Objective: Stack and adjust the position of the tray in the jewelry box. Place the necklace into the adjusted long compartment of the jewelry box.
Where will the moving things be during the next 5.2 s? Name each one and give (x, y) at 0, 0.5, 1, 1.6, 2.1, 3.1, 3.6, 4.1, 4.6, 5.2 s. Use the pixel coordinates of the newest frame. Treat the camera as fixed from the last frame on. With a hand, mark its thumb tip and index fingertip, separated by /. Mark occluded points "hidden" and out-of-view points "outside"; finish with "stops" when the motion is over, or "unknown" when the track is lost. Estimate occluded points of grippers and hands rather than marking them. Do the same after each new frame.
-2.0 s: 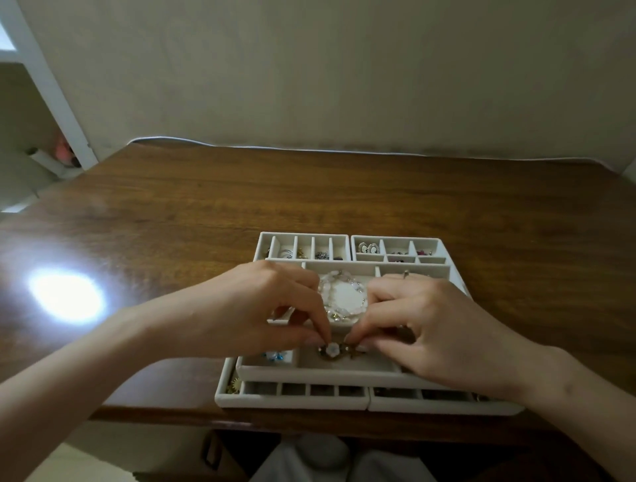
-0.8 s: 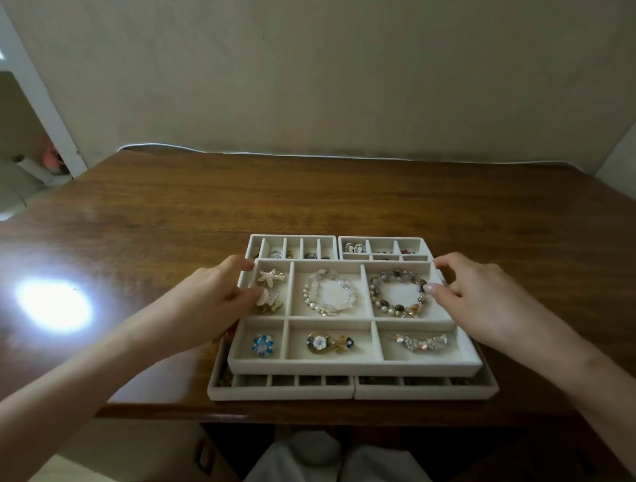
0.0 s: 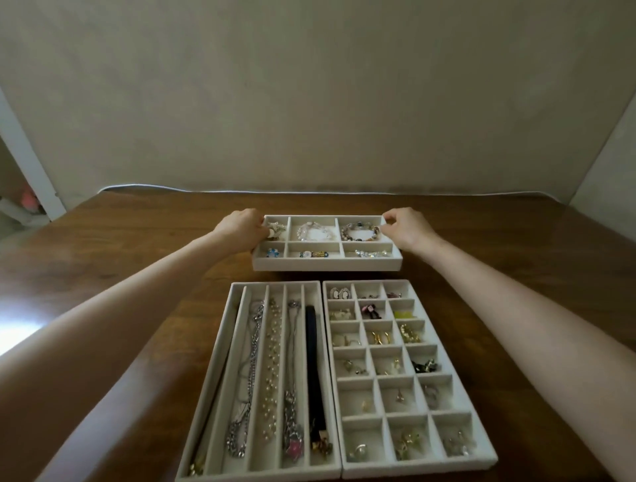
white six-compartment jewelry tray: (326, 242) (346, 249) (413, 261) (484, 321) (506, 358) (504, 378) stops
left hand: (266, 224)/(260, 228) (290, 235)/(282, 226) (351, 240)/(353, 238) (398, 258)/(412, 262) (414, 276)/(431, 279) (387, 266)/(396, 263) (298, 278)/(304, 273) (261, 278)/(265, 278) (302, 318)/(306, 319) (295, 291)/(295, 279)
right hand: (381, 226)/(381, 220) (398, 233)/(398, 225) (471, 242)/(469, 246) (510, 293)/(520, 318) (531, 336)/(550, 368) (515, 306)/(533, 333) (373, 291)/(377, 301) (295, 288)/(294, 289) (294, 310)/(300, 305) (303, 314)/(306, 309)

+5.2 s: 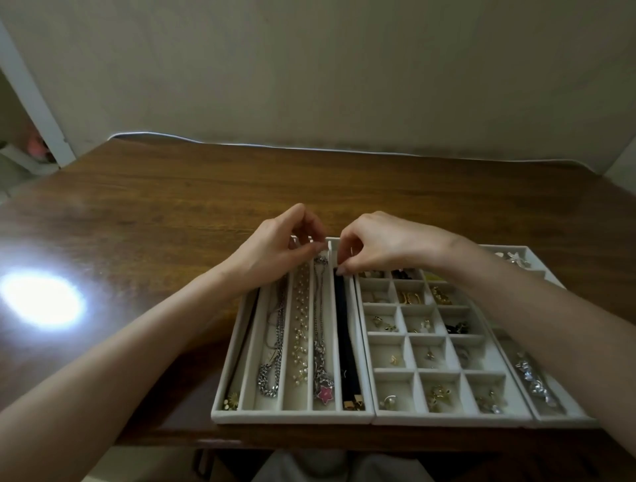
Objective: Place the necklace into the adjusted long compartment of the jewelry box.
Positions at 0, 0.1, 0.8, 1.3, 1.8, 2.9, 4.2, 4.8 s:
black cord choker: (346, 336) (346, 335) (343, 276) (350, 218) (349, 275) (343, 299) (335, 283) (335, 283)
left hand: (325, 245)/(324, 233) (317, 236)/(318, 227) (337, 251)/(335, 238) (338, 261)/(333, 251) (327, 244)/(344, 243) (321, 243)/(340, 254) (296, 231)/(313, 242) (297, 240)/(322, 252)
right hand: (332, 269)/(334, 265) (329, 269)/(334, 266) (340, 207)/(341, 200) (371, 154)/(364, 150) (355, 343)/(353, 339) (348, 384)/(351, 388) (342, 375)/(326, 392) (344, 367)/(327, 389)

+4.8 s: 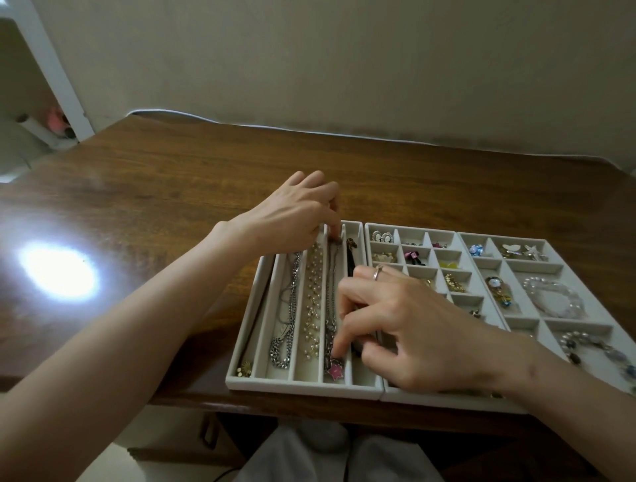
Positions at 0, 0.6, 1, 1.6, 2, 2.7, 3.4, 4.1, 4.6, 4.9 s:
pearl necklace: (313, 303) (313, 303) (313, 303) (313, 303) (313, 303) (307, 298) (308, 301) (313, 307) (309, 278) (311, 269)
necklace with pink flower pendant: (332, 328) (330, 330) (331, 330) (333, 330) (329, 344) stops
left hand: (311, 221)/(336, 235) (309, 220)/(338, 237) (307, 220)/(334, 229) (310, 218)/(337, 228) (292, 208)/(316, 231) (282, 225)/(316, 238) (297, 231)/(320, 241) (272, 188)/(286, 185) (311, 220)/(315, 206) (323, 223)/(320, 209)
right hand: (355, 343)/(337, 364) (359, 347)/(332, 366) (359, 354)/(332, 374) (356, 337)/(335, 354) (344, 326)/(315, 336) (344, 341)/(304, 352) (318, 342)/(306, 350) (313, 233)/(318, 231) (316, 211)/(318, 210) (320, 201)/(326, 198)

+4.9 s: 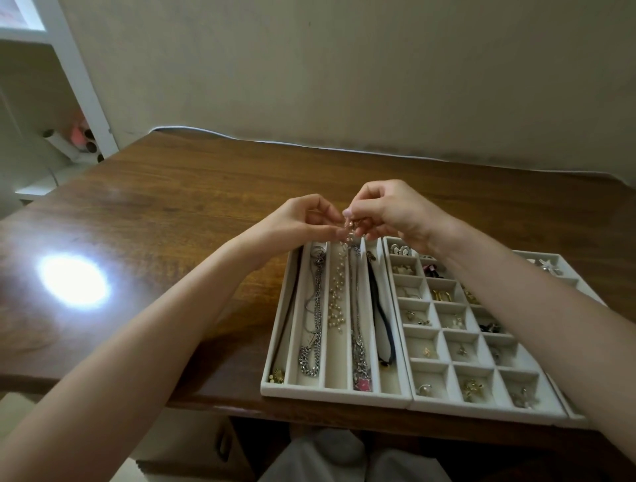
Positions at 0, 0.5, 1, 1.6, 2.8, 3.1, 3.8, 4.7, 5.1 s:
pearl necklace: (337, 280) (336, 273) (337, 254) (360, 196) (366, 201) (362, 217) (358, 221) (339, 275) (340, 273)
left hand: (346, 236)/(342, 222) (334, 222)/(338, 223) (348, 210)/(342, 204) (347, 241)/(341, 240) (323, 186)/(320, 191) (334, 236)/(324, 232) (324, 272)/(320, 262) (343, 344)/(346, 331) (346, 329)/(339, 323)
right hand: (343, 215)/(349, 213) (350, 209)/(343, 203) (345, 203)/(343, 208) (373, 116)/(374, 128) (374, 169)/(376, 178) (371, 176)/(372, 177) (379, 172)/(381, 172) (336, 223)/(340, 219) (340, 224)/(343, 220)

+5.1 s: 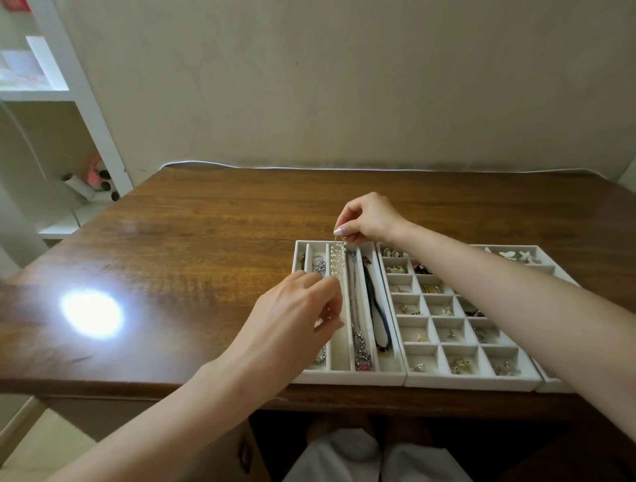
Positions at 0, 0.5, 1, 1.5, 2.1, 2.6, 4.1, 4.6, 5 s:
pearl necklace: (336, 273) (337, 289) (337, 292) (339, 309) stops
silver chain necklace: (319, 266) (319, 266) (319, 266) (319, 266) (319, 266) (319, 266) (316, 284) (320, 285) (321, 289)
left hand: (345, 320)/(338, 314) (350, 347)/(348, 342) (352, 343)/(351, 339) (328, 313)/(312, 304) (344, 334)/(321, 312) (311, 304)/(308, 295) (316, 241)/(318, 242) (307, 223)/(311, 228) (336, 235)/(336, 233)
right hand: (336, 234)/(339, 231) (330, 245)/(330, 242) (330, 250)/(329, 249) (323, 244)/(324, 242) (323, 250)/(324, 246) (312, 248)/(312, 245) (316, 214)/(317, 219) (325, 210)/(331, 216) (326, 212)/(330, 211)

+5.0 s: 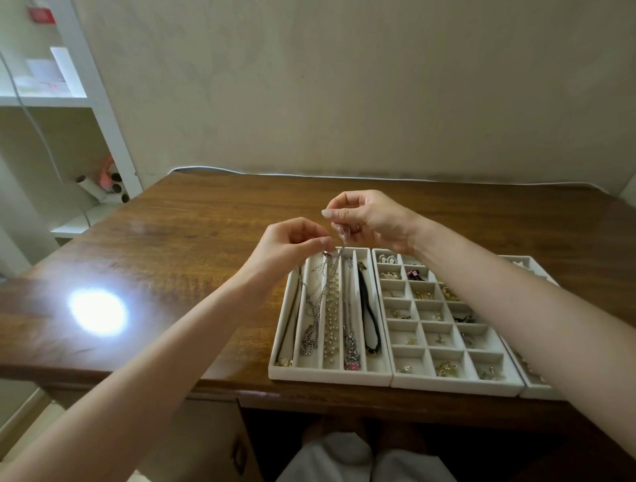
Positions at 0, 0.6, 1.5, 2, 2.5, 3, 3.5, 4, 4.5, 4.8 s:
silver chain necklace: (314, 291) (316, 290) (318, 273) (338, 239) (342, 231) (333, 246) (328, 271) (322, 277) (317, 275) (316, 277)
left hand: (331, 240)/(331, 239) (321, 255)/(323, 251) (321, 206)/(327, 229) (318, 200)/(319, 225) (313, 241)/(305, 250) (299, 289)/(291, 275) (310, 339)/(314, 331) (321, 332)/(323, 330) (308, 320)/(325, 338) (305, 321)/(320, 342)
right hand: (323, 218)/(326, 217) (327, 219)/(330, 218) (326, 205)/(331, 216) (357, 181)/(359, 190) (388, 191)/(387, 196) (369, 191)/(372, 190) (338, 208)/(342, 206) (325, 214)/(328, 211) stops

